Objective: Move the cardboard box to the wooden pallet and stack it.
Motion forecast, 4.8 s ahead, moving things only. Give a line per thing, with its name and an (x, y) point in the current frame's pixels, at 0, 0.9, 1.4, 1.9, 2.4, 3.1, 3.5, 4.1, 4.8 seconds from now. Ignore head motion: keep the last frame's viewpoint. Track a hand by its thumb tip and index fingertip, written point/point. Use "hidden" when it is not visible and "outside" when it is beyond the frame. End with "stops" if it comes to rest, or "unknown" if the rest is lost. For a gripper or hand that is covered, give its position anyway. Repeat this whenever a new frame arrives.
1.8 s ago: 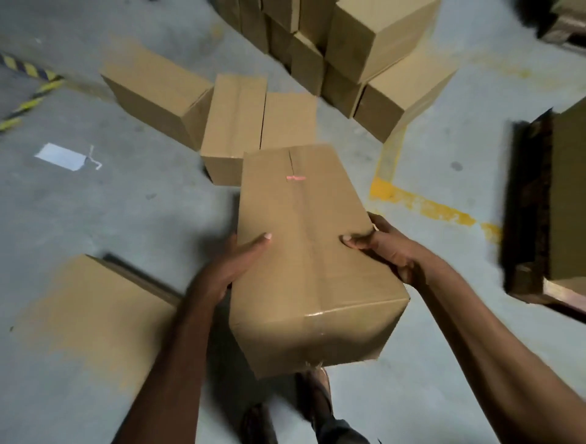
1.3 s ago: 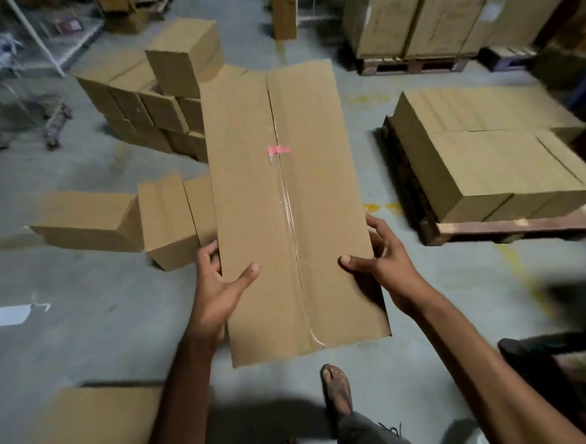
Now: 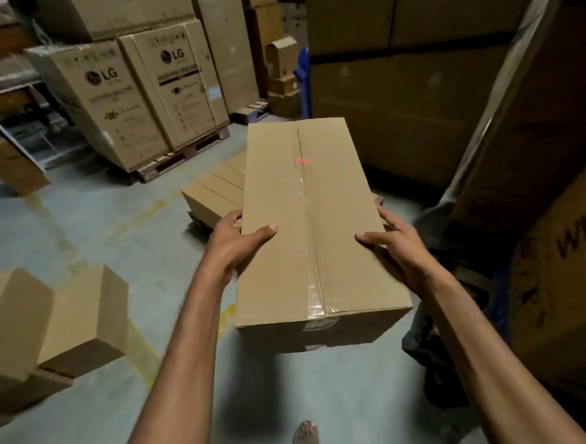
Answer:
cardboard box with pink mark: (313, 229) (394, 143) (396, 93) (382, 67) (379, 85) (381, 121) (374, 130) (356, 151) (347, 158)
left hand: (277, 228)/(257, 215) (373, 103)/(365, 112) (378, 79)/(370, 79) (374, 61)/(360, 59) (372, 78)/(362, 79) (367, 116)/(363, 120) (364, 128)/(361, 130) (353, 149)/(345, 154) (351, 160)/(341, 165)
right hand: (359, 240)/(364, 206) (425, 106)/(426, 107) (414, 76)/(424, 69) (396, 59)/(402, 50) (397, 71)/(394, 66) (392, 101)/(388, 110) (382, 114)/(381, 116) (370, 139)/(365, 140) (368, 149)/(362, 148)

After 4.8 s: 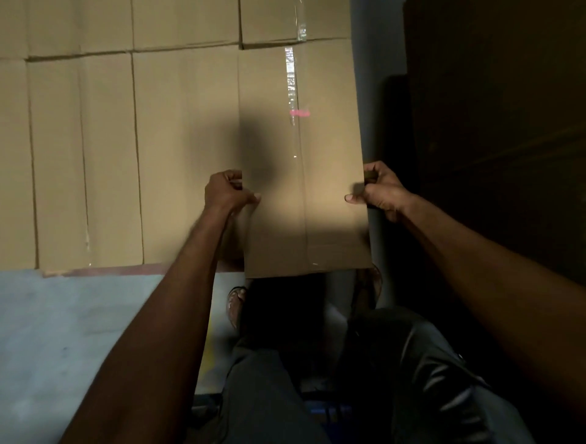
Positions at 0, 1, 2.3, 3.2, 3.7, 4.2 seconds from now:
cardboard box with pink mark: (302, 157) (300, 154) (291, 166) stops
left hand: (259, 197)/(239, 178) (264, 198)/(247, 181) (223, 258)/(206, 206) (153, 312)/(160, 275) (266, 265)/(259, 223) (260, 258)/(257, 223)
right hand: (348, 202)/(359, 175) (342, 197)/(352, 168) (261, 237)/(274, 202) (218, 312)/(221, 304) (283, 267)/(282, 261) (281, 254)/(278, 257)

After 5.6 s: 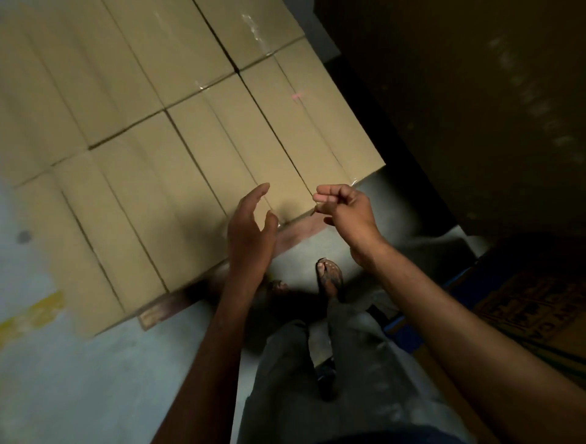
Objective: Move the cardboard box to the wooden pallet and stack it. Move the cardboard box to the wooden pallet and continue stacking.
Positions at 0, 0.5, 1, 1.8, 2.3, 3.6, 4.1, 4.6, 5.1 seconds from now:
left hand: (269, 215)/(267, 186) (116, 368)/(59, 350) outside unknown
right hand: (323, 208)/(318, 191) (188, 340)/(163, 326) outside outside outside outside outside outside outside

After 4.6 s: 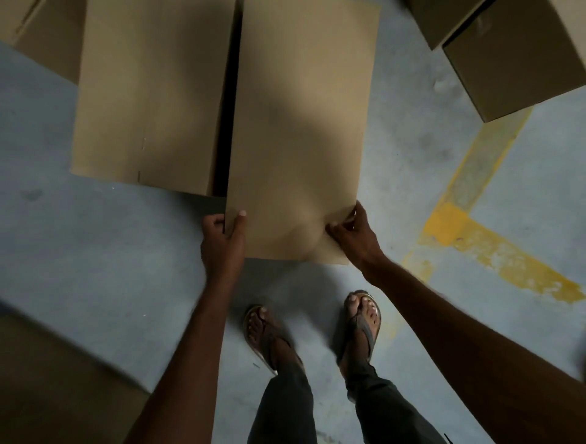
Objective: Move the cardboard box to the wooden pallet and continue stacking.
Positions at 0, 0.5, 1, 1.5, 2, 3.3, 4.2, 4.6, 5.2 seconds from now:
plain taped cardboard box: (300, 133) (322, 173) (355, 232) (359, 218) (394, 234) hidden hidden hidden hidden
left hand: (242, 215)/(226, 221) (208, 173)/(215, 164) (274, 133)/(293, 119) (256, 226)/(268, 238) (329, 231)/(337, 251) unknown
right hand: (334, 225)/(357, 199) (435, 165)/(427, 158) (410, 127)/(397, 183) (491, 133)/(455, 132) (515, 158)/(480, 185) unknown

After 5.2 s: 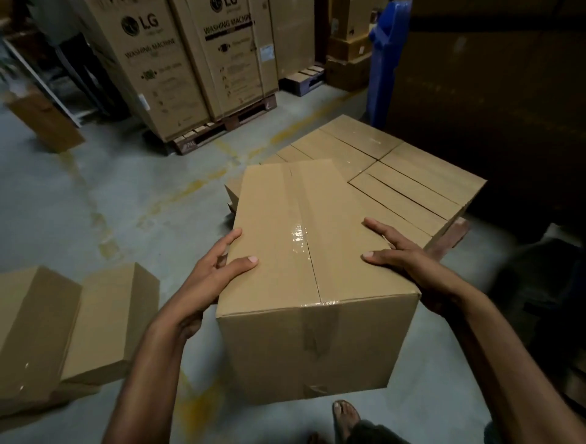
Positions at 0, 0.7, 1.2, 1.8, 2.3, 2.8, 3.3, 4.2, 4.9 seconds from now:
plain taped cardboard box: (313, 270) (174, 177) (138, 120) (179, 69) (198, 63) (222, 79) (224, 91) (229, 129) (243, 137)
left hand: (260, 256)/(243, 225) (150, 172)/(152, 158) (134, 119)/(140, 108) (170, 77)/(184, 75) (204, 66)/(213, 64) (232, 72)/(244, 71) (241, 92)/(255, 93) (244, 131)/(256, 134) (255, 139)/(264, 139)
right hand: (366, 257)/(363, 220) (235, 176)/(244, 155) (188, 122)/(207, 112) (205, 95)/(232, 86) (201, 86)/(229, 85) (224, 102)/(243, 110) (215, 112)/(224, 125) (215, 147)/(215, 160) (226, 154)/(227, 167)

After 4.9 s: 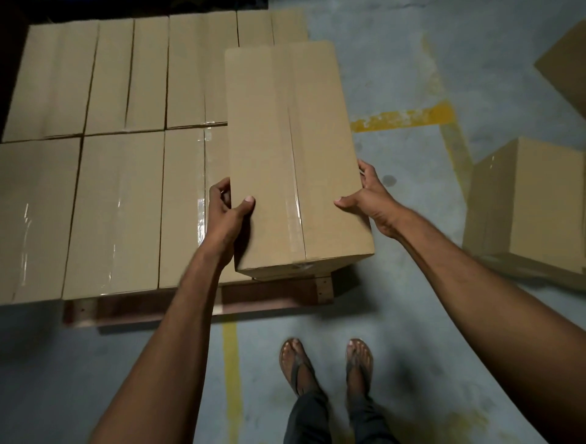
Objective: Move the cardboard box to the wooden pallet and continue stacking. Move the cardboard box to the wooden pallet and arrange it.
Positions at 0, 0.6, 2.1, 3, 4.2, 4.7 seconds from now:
left hand: (251, 203)/(234, 184) (254, 202)/(234, 182) (248, 207)/(229, 185) (313, 306)/(290, 270) outside outside
right hand: (338, 206)/(352, 168) (337, 206)/(357, 169) (336, 205)/(355, 165) (451, 295)/(448, 268) outside outside

